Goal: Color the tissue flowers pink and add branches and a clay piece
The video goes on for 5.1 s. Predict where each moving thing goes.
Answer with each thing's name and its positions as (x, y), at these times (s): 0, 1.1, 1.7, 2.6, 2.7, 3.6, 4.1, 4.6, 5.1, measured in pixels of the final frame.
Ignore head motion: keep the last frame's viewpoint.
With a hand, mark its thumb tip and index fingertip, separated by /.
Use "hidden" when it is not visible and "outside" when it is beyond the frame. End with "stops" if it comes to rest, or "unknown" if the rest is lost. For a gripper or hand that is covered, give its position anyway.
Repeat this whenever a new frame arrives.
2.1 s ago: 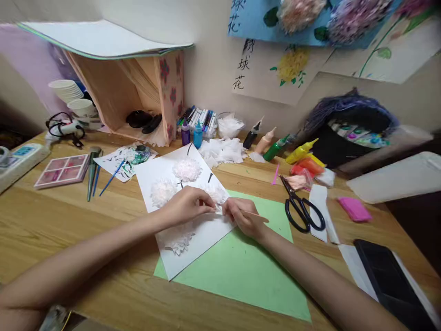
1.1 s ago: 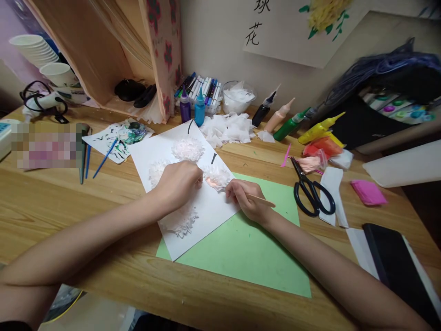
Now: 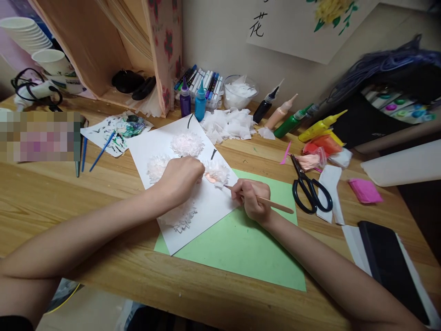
white sheet with tissue flowers: (183, 179) (183, 179) (183, 179) (183, 179) (183, 179) (183, 179) (183, 183) (185, 186) (186, 193)
flat tan sculpting tool: (262, 200) (254, 199) (250, 198) (249, 187) (249, 190) (261, 193) (257, 189) (253, 186) (263, 172)
left hand: (191, 176)/(192, 182) (191, 176)/(192, 182) (191, 176)/(192, 182) (191, 176)/(192, 181) (191, 176)/(192, 181) (192, 175)/(194, 181) (158, 121)/(158, 129) (161, 125)/(161, 129) (153, 138)/(147, 149)
right hand: (243, 182)/(234, 201) (237, 184)/(231, 201) (233, 184)/(228, 200) (229, 173)/(226, 191) (230, 175)/(227, 192) (244, 175)/(236, 194) (237, 170)/(237, 184) (234, 191)/(248, 178) (245, 171)/(256, 166)

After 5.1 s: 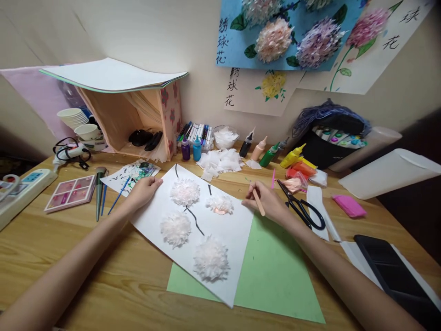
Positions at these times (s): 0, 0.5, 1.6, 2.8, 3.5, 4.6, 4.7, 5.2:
white sheet with tissue flowers: (194, 226) hidden (205, 216) stops
flat tan sculpting tool: (258, 200) (218, 177) (257, 193) (242, 200) (240, 208) (240, 194) (240, 194) (236, 188)
small white tissue piece: hidden (213, 174) (216, 189) (218, 197) (219, 198) (215, 196) stops
right hand: (242, 200)/(251, 194) (214, 174)/(215, 172) (244, 186)/(245, 189) (232, 198)/(224, 202) (229, 206)/(223, 208) (230, 190)/(222, 196) (230, 191)/(222, 196) (225, 188)/(221, 198)

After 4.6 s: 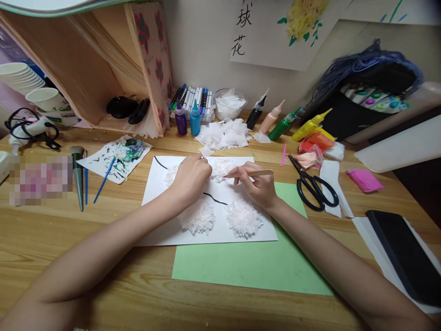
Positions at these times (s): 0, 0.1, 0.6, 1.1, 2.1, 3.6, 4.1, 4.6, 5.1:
flat tan sculpting tool: (250, 174) (250, 174) (244, 167) (245, 183) (236, 186) (212, 142) (255, 171) (263, 185) (250, 185)
small white tissue piece: hidden hidden hidden hidden hidden (209, 154) (226, 170) (222, 184) (221, 181)
left hand: (200, 176)/(202, 182) (200, 175)/(202, 182) (201, 176)/(203, 182) (201, 177)/(203, 182) (203, 175)/(204, 182) (201, 176)/(204, 183) (224, 172)/(223, 173) (214, 181)/(217, 184) (215, 176)/(215, 178)
right hand: (238, 169)/(227, 176) (237, 170)/(227, 176) (232, 167)/(226, 178) (233, 179)/(224, 184) (226, 179)/(221, 183) (213, 152)/(210, 155) (233, 172)/(235, 171) (264, 175)/(240, 189) (243, 181)/(233, 190)

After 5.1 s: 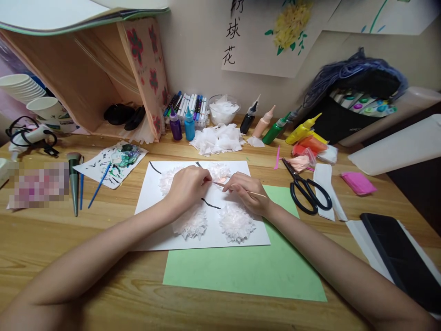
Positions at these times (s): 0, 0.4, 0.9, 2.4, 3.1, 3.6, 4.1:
flat tan sculpting tool: (240, 189) (238, 189) (243, 189) (233, 182) (234, 185) (240, 181) (244, 152)
left hand: (208, 181)/(209, 182) (207, 180)/(208, 182) (208, 180)/(208, 182) (208, 179)/(207, 182) (208, 180)/(207, 182) (208, 178)/(207, 182) (201, 168)/(203, 172)
right hand: (234, 185)/(225, 195) (229, 184)/(222, 192) (236, 180)/(225, 192) (225, 173)/(219, 188) (225, 175)/(219, 189) (233, 168)/(226, 186) (233, 149)/(228, 153)

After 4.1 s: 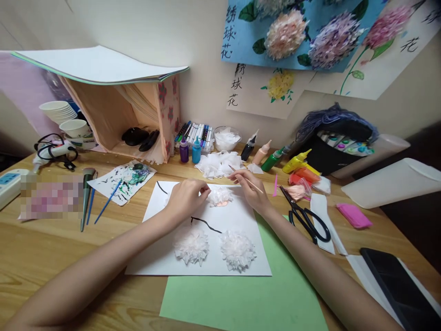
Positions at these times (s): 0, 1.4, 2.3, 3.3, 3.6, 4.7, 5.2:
flat tan sculpting tool: (246, 179) (253, 207) (243, 211) (242, 211) (241, 209) (230, 181) (237, 179)
small white tissue piece: hidden (228, 207) (221, 203) (220, 202) (219, 202) hidden hidden
left hand: (207, 191)/(208, 195) (221, 205)/(221, 207) (203, 189)/(205, 190) (202, 191)/(202, 198) stops
right hand: (237, 176)/(232, 179) (240, 200)/(237, 204) (233, 205)/(229, 218) (233, 202)/(229, 217) (231, 199)/(230, 216) (225, 175)/(223, 175) (232, 172)/(230, 174)

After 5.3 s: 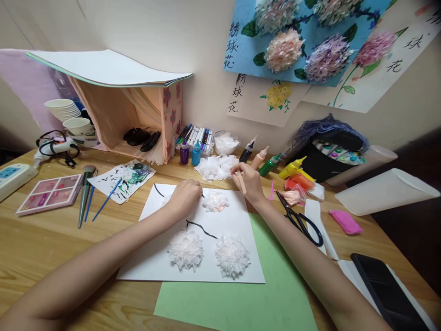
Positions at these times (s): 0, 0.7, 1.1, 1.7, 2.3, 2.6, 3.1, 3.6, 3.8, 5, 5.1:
flat tan sculpting tool: (241, 181) (250, 207) (249, 214) (243, 226) (254, 211) (240, 223) (258, 207) (244, 225) (241, 223) (239, 215) (238, 215)
small white tissue piece: (229, 175) (225, 212) (224, 215) (215, 220) (212, 220) (213, 222) (214, 222) (216, 215) (215, 214) (215, 209) (215, 209)
small white tissue piece: hidden hidden hidden (223, 222) (226, 226) (221, 226) (241, 206) (246, 202) stops
left hand: (198, 192)/(199, 198) (223, 202)/(221, 207) (218, 213)/(215, 217) (210, 216)/(207, 222) (210, 215)/(206, 220) (211, 215)/(207, 220) (213, 215)/(209, 220) (210, 207)/(206, 211) (210, 207)/(206, 210) (194, 197)/(197, 198) (194, 197)/(197, 198)
right hand: (234, 174)/(232, 175) (230, 207)/(235, 203) (230, 214)/(236, 213) (231, 222)/(231, 223) (240, 208)/(243, 209) (224, 223)/(232, 219) (247, 204)/(250, 203) (230, 219)/(231, 230) (226, 218)/(227, 227) (225, 206)/(226, 221) (225, 208)/(225, 222)

